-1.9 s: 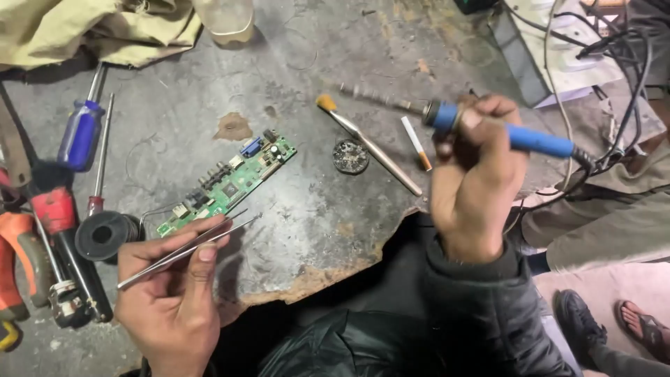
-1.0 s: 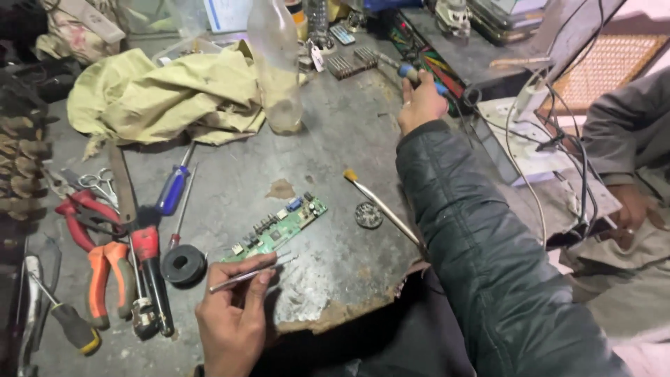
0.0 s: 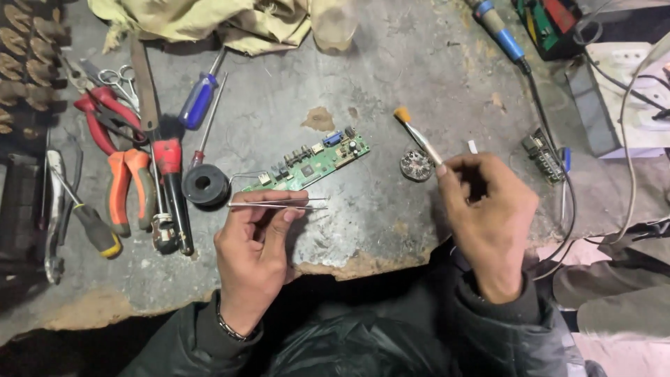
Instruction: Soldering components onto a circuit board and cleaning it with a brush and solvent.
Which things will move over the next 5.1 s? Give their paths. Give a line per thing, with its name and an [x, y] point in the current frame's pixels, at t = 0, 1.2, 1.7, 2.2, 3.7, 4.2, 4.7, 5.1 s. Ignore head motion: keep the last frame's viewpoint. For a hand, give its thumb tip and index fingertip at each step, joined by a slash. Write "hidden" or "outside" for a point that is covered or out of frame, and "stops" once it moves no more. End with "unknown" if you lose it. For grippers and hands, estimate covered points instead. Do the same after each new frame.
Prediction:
metal tweezers: [275, 203] [294, 203] stops
flat brush with metallic handle: [434, 157] [408, 200] [421, 190] [443, 180] [370, 198] stops
clear plastic bottle with red cap: [335, 23] [335, 23] [335, 23] hidden [103, 207] [111, 209] [120, 205] [126, 215]
left hand: [292, 209]/[284, 197] [271, 97]/[240, 78] unknown
right hand: [443, 170]/[448, 168] [392, 208]/[386, 189] [424, 188]/[409, 178] [459, 178]/[436, 173] [357, 205]/[365, 188] stops

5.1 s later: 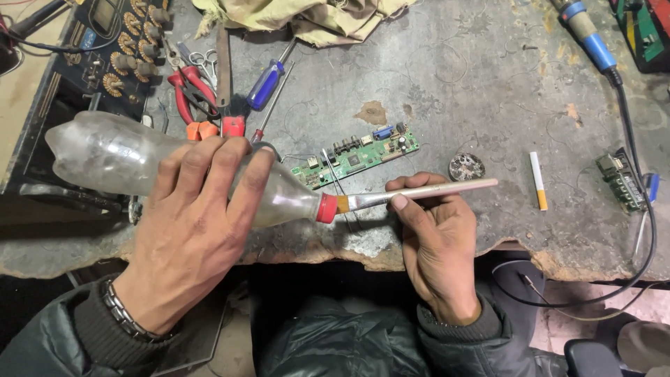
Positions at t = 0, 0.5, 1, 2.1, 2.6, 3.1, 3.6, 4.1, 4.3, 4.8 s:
metal tweezers: [337, 185] [337, 185] [337, 185] [337, 185] [324, 188] [281, 193] [270, 186] [270, 186] [270, 186] [283, 195]
flat brush with metallic handle: [415, 194] [411, 194] [412, 195] [450, 177] [455, 173] [454, 171] [473, 187] [457, 190] [467, 187] [471, 188]
clear plastic bottle with red cap: [188, 170] [206, 153] hidden [353, 61] stops
left hand: [234, 186]/[264, 152] [257, 177]/[256, 119] unknown
right hand: [397, 199]/[409, 184] [399, 198]/[411, 185] [401, 199]/[412, 188] [424, 182]/[438, 171] [432, 174]/[447, 165] [432, 173]/[447, 164] [445, 190]/[462, 181] [422, 189]/[438, 184] [446, 188]/[464, 182] [447, 189]/[464, 182]

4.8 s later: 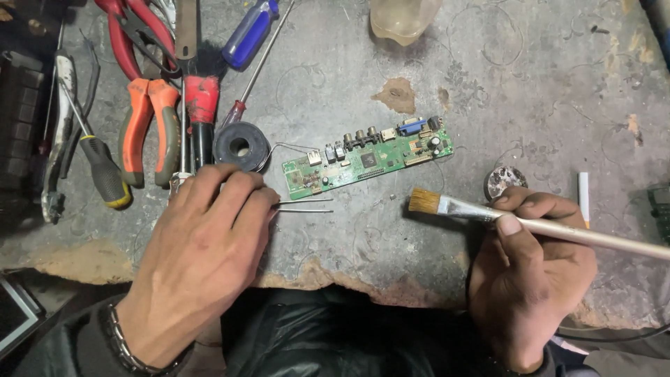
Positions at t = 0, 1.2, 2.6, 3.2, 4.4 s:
metal tweezers: [285, 205] [322, 185] [372, 161] [345, 169] [309, 190]
flat brush with metallic handle: [539, 227] [542, 227] [549, 233] [544, 227] [501, 273]
tiny electronic component: [393, 196] [393, 196] [393, 196] [385, 204] [370, 212]
left hand: [258, 212]/[267, 200] [336, 206]/[344, 190] [377, 166]/[388, 169] [348, 177]/[362, 171] [314, 190]/[319, 187]
right hand: [504, 222]/[528, 217] [507, 221]/[531, 214] [510, 228]/[537, 224] [503, 222]/[526, 217] [446, 258]/[467, 259]

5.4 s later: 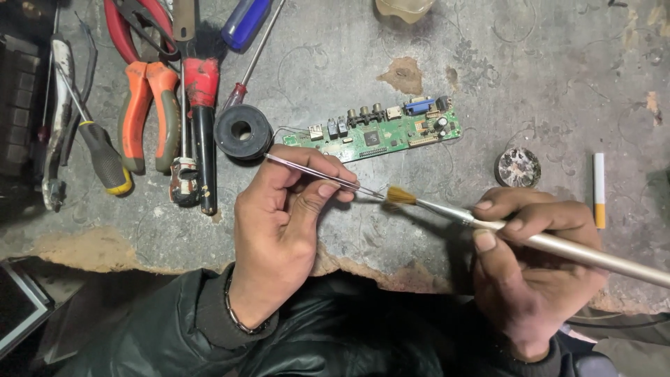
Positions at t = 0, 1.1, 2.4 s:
metal tweezers: [325, 177] [317, 203] [317, 203]
flat brush with metallic handle: [529, 237] [563, 218] [541, 207]
left hand: [327, 177]/[336, 173] [278, 207]/[266, 184] [364, 20]/[373, 14]
right hand: [477, 231]/[512, 231] [523, 208]/[556, 203] [507, 202]/[534, 198]

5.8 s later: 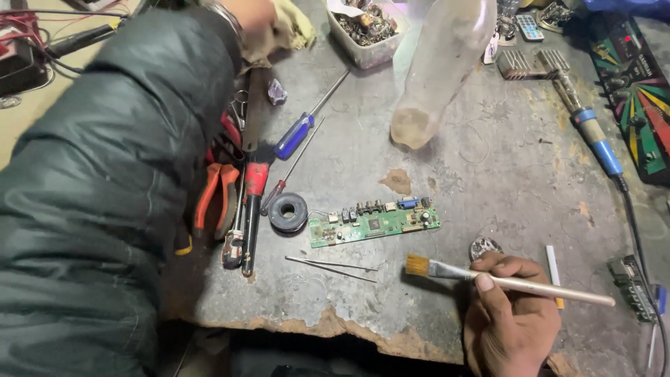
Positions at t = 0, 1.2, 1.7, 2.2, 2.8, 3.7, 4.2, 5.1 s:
metal tweezers: [331, 267] [331, 267] [331, 267] [331, 267] [330, 264] [265, 242] stops
flat brush with metallic handle: [509, 283] [510, 285] [510, 285] [512, 286] [511, 291] [508, 287] [505, 288] [461, 277]
pale yellow cloth: [285, 26] [240, 46] [240, 46] hidden hidden hidden hidden hidden
green circuit board: [374, 222] [374, 222] [374, 222] [374, 222] [374, 222] [375, 224] [388, 233] [382, 230]
small plastic tub of parts: [366, 31] [376, 44] [361, 54] [348, 64] hidden hidden hidden hidden
left hand: [271, 10]/[264, 19] [340, 56]/[377, 32] unknown
right hand: [482, 276]/[502, 275] [482, 282]/[503, 275] [483, 282]/[503, 275] [483, 281]/[504, 278] [482, 288]/[504, 279] [483, 281]/[503, 280] [480, 285]/[499, 281] [424, 266]/[446, 261]

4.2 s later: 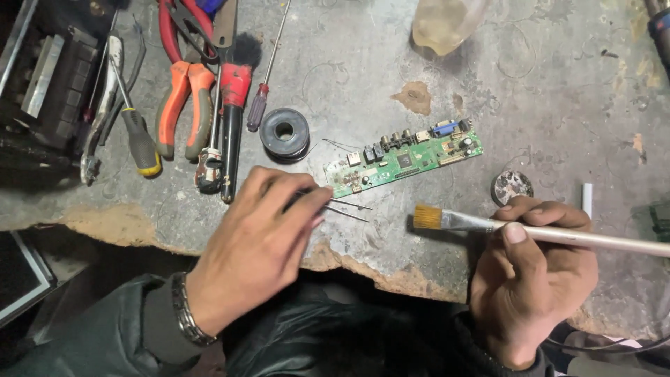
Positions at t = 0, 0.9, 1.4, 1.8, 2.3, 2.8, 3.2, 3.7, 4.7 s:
flat brush with metallic handle: [541, 232] [494, 218] [466, 216] [469, 217] [473, 225] [470, 228] [463, 233] [446, 236] [450, 230]
left hand: [318, 220]/[326, 190] [349, 190]/[339, 164] [347, 190]/[339, 162] [346, 189]/[340, 165] [348, 188]/[342, 165] [346, 184]/[341, 165] [346, 189]/[341, 167] stops
right hand: [509, 228]/[534, 224] [446, 202]/[476, 197] [425, 205]/[447, 199] [426, 207]/[451, 199] [417, 208]/[438, 202] [414, 209]/[435, 204] [415, 215]/[436, 208] [404, 225]/[424, 215] [412, 217]/[431, 206]

